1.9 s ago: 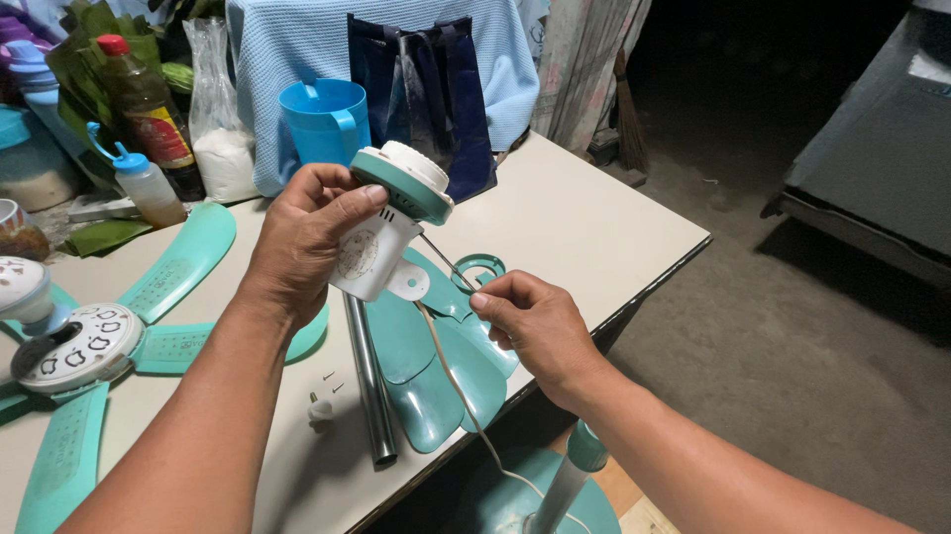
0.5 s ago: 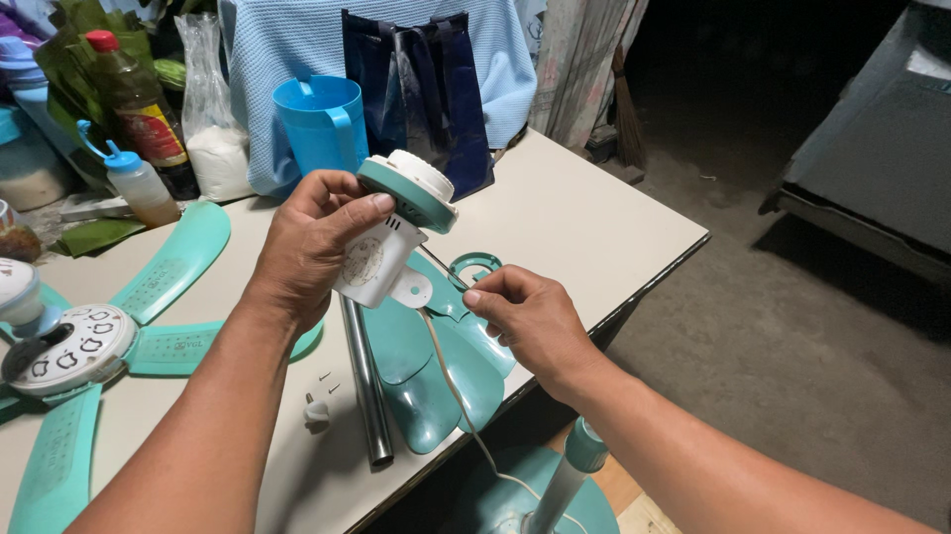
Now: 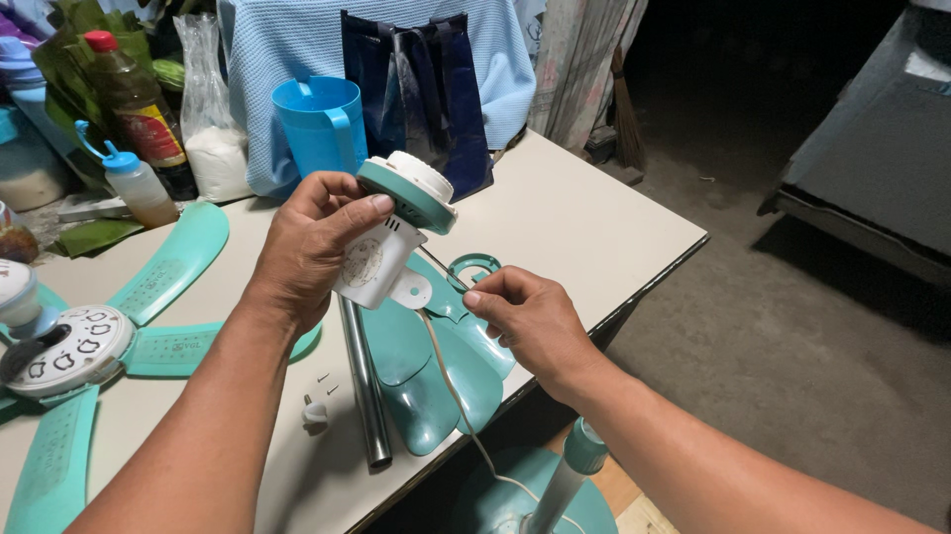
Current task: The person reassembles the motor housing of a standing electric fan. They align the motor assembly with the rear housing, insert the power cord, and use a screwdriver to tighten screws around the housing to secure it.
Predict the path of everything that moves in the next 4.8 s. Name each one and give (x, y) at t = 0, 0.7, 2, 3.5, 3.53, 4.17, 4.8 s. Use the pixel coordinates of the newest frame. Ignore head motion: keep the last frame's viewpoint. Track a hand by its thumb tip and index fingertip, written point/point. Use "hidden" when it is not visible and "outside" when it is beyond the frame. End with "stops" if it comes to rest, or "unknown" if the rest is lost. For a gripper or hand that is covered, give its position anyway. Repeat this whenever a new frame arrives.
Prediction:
red-handled screwdriver: (462, 283) (463, 283) (485, 290) (492, 284) (494, 284) (495, 291) (494, 282)
right hand: (464, 297)/(467, 306) (466, 295)/(469, 305) (495, 307)/(490, 297) (509, 287)/(505, 311) (509, 284)/(502, 311) (509, 278)/(499, 316) (508, 280)/(502, 308)

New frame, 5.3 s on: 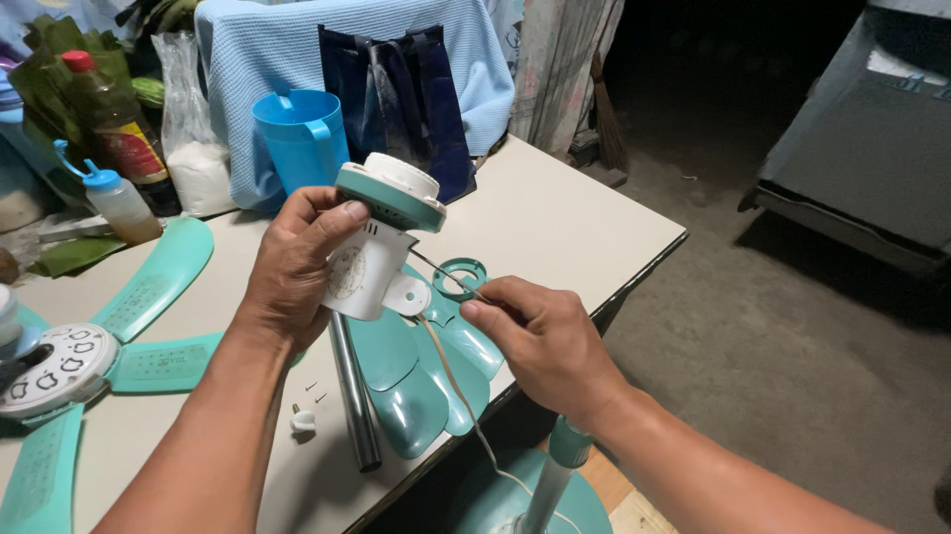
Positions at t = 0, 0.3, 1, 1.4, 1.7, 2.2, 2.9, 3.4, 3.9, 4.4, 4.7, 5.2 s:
white and teal fan motor housing: (377, 234) (382, 238) (388, 244) (391, 246) (395, 238) (399, 243) (406, 256) (404, 264) (405, 275) (414, 272) (417, 267) (422, 272)
left hand: (357, 207)/(354, 201) (364, 210)/(359, 201) (371, 218)/(363, 206) (374, 217)/(366, 208) (377, 214)/(368, 202) (385, 216)/(375, 205) (392, 227)/(384, 216) (391, 237)/(382, 228) (392, 249)/(383, 237) (399, 245)/(391, 234) (402, 241)/(394, 232) (408, 245)/(400, 236)
right hand: (463, 309)/(467, 310) (485, 292)/(464, 324) (481, 313)/(483, 319) (481, 307)/(477, 305) (482, 300)/(478, 312) (487, 298)/(477, 316) (495, 302)/(484, 322) (490, 313)/(476, 317) (489, 315)/(480, 318) (487, 312)/(476, 325) (492, 306)/(478, 298) (485, 306)/(474, 301)

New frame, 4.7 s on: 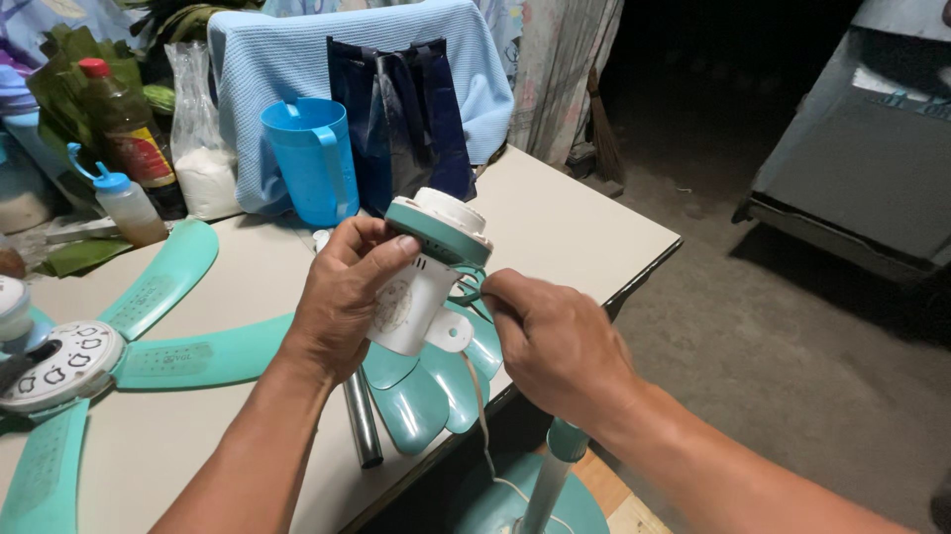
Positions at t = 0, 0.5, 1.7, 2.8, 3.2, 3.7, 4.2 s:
white and teal fan motor housing: (422, 268) (426, 274) (434, 283) (458, 300) (455, 284) (436, 269) (363, 234)
red-handled screwdriver: (478, 295) (480, 299) (478, 314) (493, 327) (493, 304) (472, 289) (458, 257)
left hand: (408, 243)/(400, 235) (414, 246)/(406, 239) (422, 257)/(406, 249) (451, 277)/(428, 272) (450, 256)/(423, 255) (431, 238)/(407, 239) (346, 200)/(334, 205)
right hand: (494, 306)/(481, 299) (487, 305)/(476, 301) (489, 309)/(485, 331) (500, 324)/(502, 349) (499, 306)/(499, 321) (479, 288)/(478, 293) (458, 266)/(466, 286)

